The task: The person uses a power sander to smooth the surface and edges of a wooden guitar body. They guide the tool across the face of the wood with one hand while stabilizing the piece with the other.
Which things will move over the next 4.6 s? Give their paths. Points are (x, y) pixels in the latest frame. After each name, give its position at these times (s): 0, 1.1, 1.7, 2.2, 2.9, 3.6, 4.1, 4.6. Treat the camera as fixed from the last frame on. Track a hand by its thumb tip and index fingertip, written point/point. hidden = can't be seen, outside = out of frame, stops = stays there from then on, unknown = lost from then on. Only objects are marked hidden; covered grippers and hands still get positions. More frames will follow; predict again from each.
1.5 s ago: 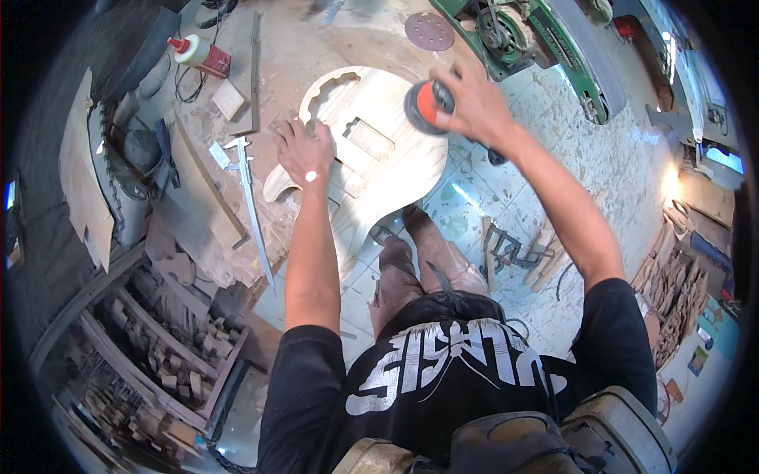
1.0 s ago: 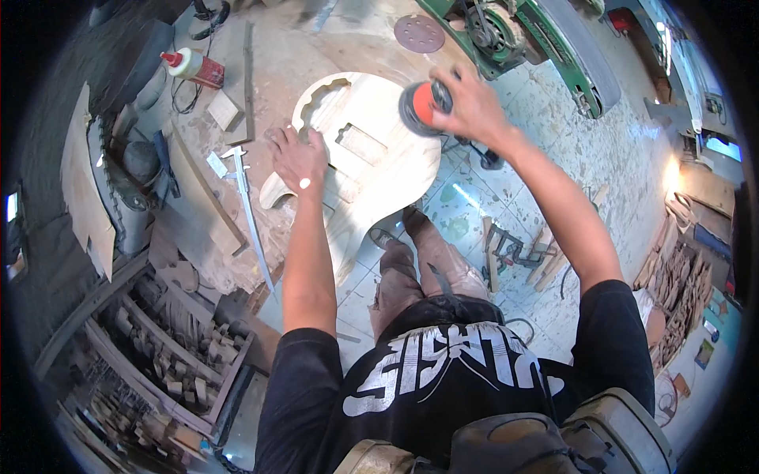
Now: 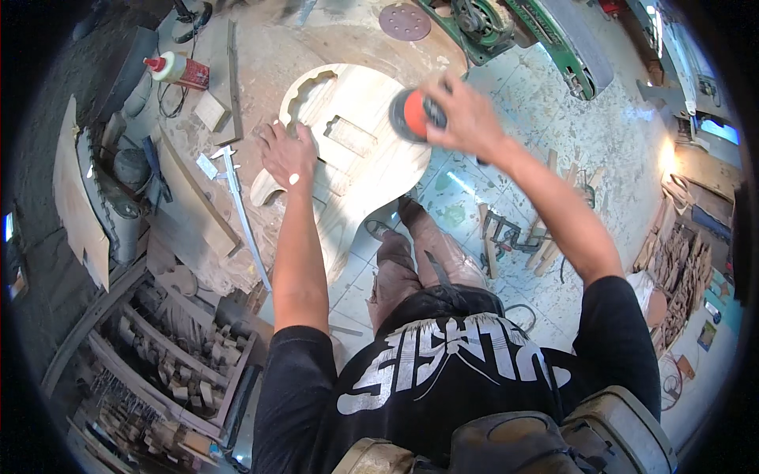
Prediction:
orange and black orbital sander: (416, 114) (429, 120) (432, 149) (426, 183) (400, 141) (400, 111) (401, 135) (405, 124)
right hand: (429, 127)/(422, 90) (442, 133)/(441, 100) (446, 165)/(447, 135) (440, 201)/(437, 173) (415, 157)/(396, 120) (411, 118)/(395, 82) (415, 150)/(401, 115) (420, 135)/(409, 99)

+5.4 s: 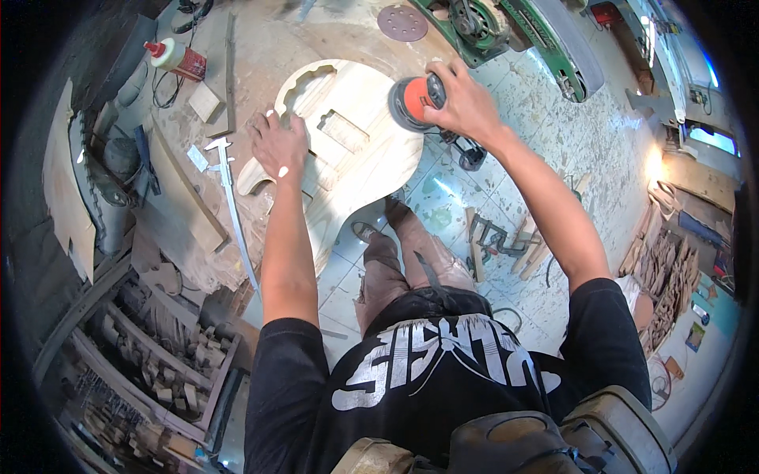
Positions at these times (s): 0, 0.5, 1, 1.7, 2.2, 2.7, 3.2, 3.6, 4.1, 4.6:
orange and black orbital sander: (417, 101) (409, 176) (416, 143) (424, 136) (427, 114) (429, 125) (428, 132) (422, 177) (434, 152) (431, 170)
right hand: (429, 109)/(429, 73) (423, 194)/(420, 163) (429, 158)/(432, 126) (437, 151)/(441, 118) (434, 122)/(441, 89) (437, 137)/(440, 103) (436, 146)/(443, 116) (432, 196)/(436, 167) (443, 168)/(449, 139) (439, 188)/(445, 160)

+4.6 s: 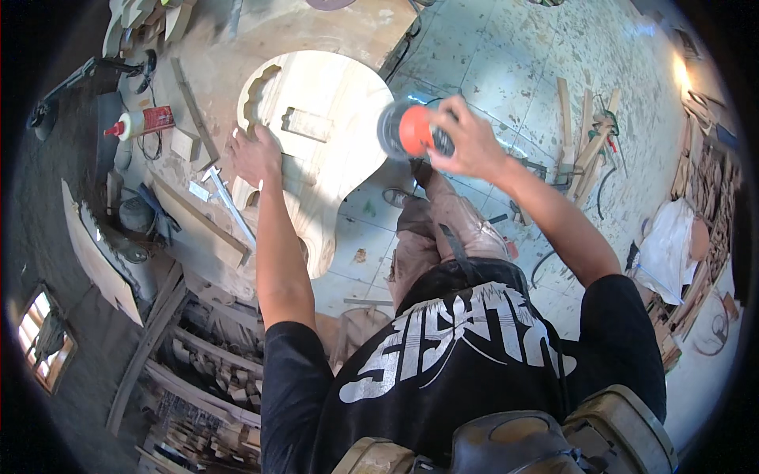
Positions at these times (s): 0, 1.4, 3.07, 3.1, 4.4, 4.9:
orange and black orbital sander: (415, 130) (408, 145) (525, 163) (524, 164) (515, 188) (497, 193)
pale wooden guitar body: (311, 137) (311, 137) (312, 155) (312, 157) (343, 108) (332, 103)
left hand: (257, 127)/(235, 130) (255, 126)/(233, 127) (345, 252)/(341, 254) (344, 253)/(343, 255) (412, 187)/(410, 191) (384, 175)/(370, 178)
right hand: (432, 147)/(426, 116) (429, 165)/(420, 141) (533, 163)/(550, 136) (532, 164)/(549, 136) (526, 195)/(542, 160) (508, 204)/(516, 165)

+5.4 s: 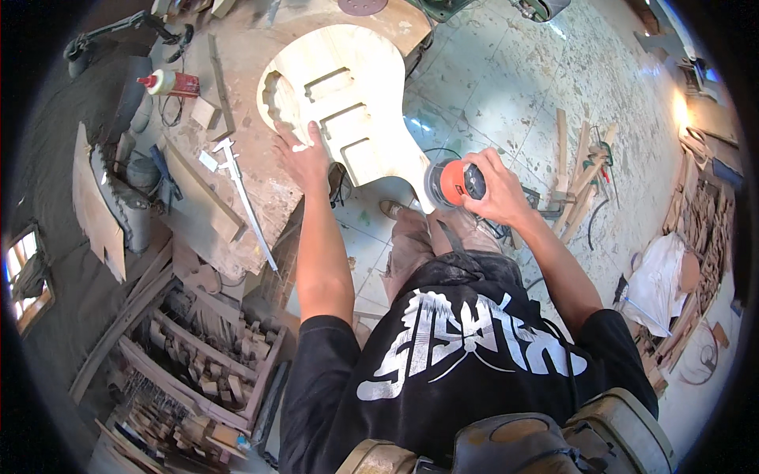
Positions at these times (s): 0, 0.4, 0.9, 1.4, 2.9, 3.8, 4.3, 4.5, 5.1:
orange and black orbital sander: (454, 182) (426, 151) (416, 114) (414, 97) (415, 126) (409, 87) (441, 171) (454, 195) (507, 178)
right hand: (468, 197)/(467, 161) (443, 162)/(436, 127) (430, 126)/(426, 92) (427, 107)/(426, 75) (430, 138)/(424, 104) (422, 93)/(423, 62) (458, 185)/(452, 153) (469, 212)/(462, 182) (515, 191)/(519, 159)

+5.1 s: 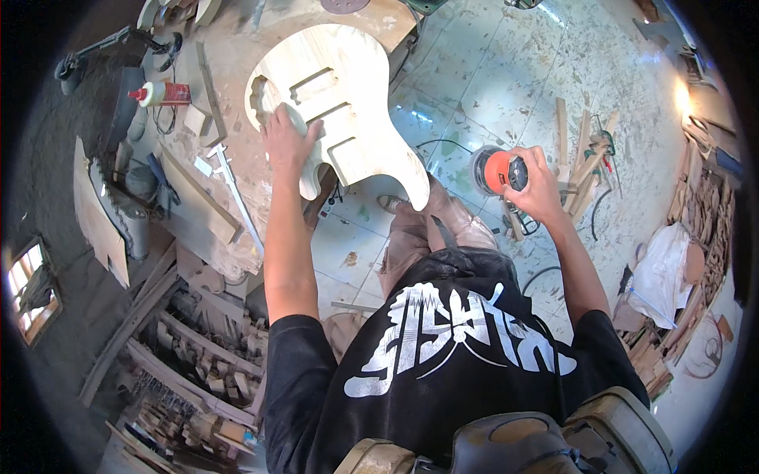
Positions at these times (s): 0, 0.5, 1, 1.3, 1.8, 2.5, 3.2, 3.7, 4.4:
orange and black orbital sander: (499, 172) (502, 151) (489, 103) (478, 89) (447, 88) (436, 76) stops
left hand: (318, 122)/(283, 110) (324, 124)/(297, 136) (287, 114)/(251, 124) stops
right hand: (508, 185)/(511, 153) (513, 167)/(515, 132) (498, 131)/(493, 96) (484, 116)/(476, 85) (458, 120)/(443, 88) (455, 105)/(433, 80) (458, 104)/(434, 78) (454, 101)/(433, 76) (451, 102)/(428, 75)

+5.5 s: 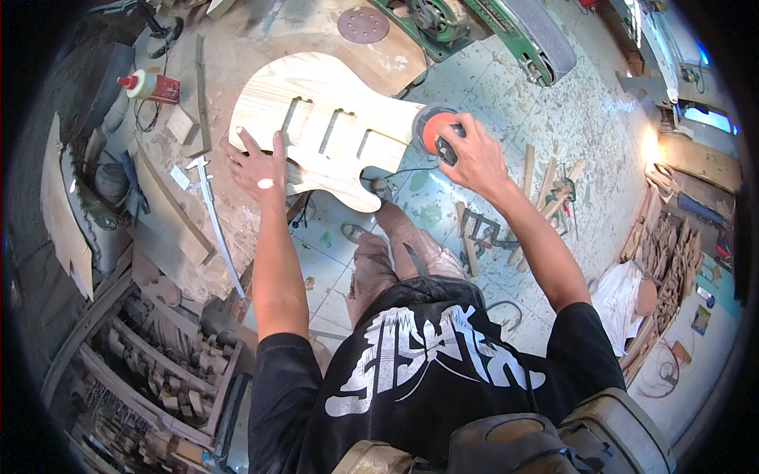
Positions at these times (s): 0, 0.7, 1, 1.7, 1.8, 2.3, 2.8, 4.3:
orange and black orbital sander: (440, 133) (475, 151) (455, 136) (464, 142) (473, 148) (472, 148) (474, 152) (482, 160)
right hand: (447, 161)/(441, 130) (479, 176)/(479, 146) (462, 164)/(459, 134) (466, 165)/(465, 136) (473, 170)/(473, 141) (472, 170)/(474, 141) (474, 174)/(477, 145) (482, 184)/(490, 154)

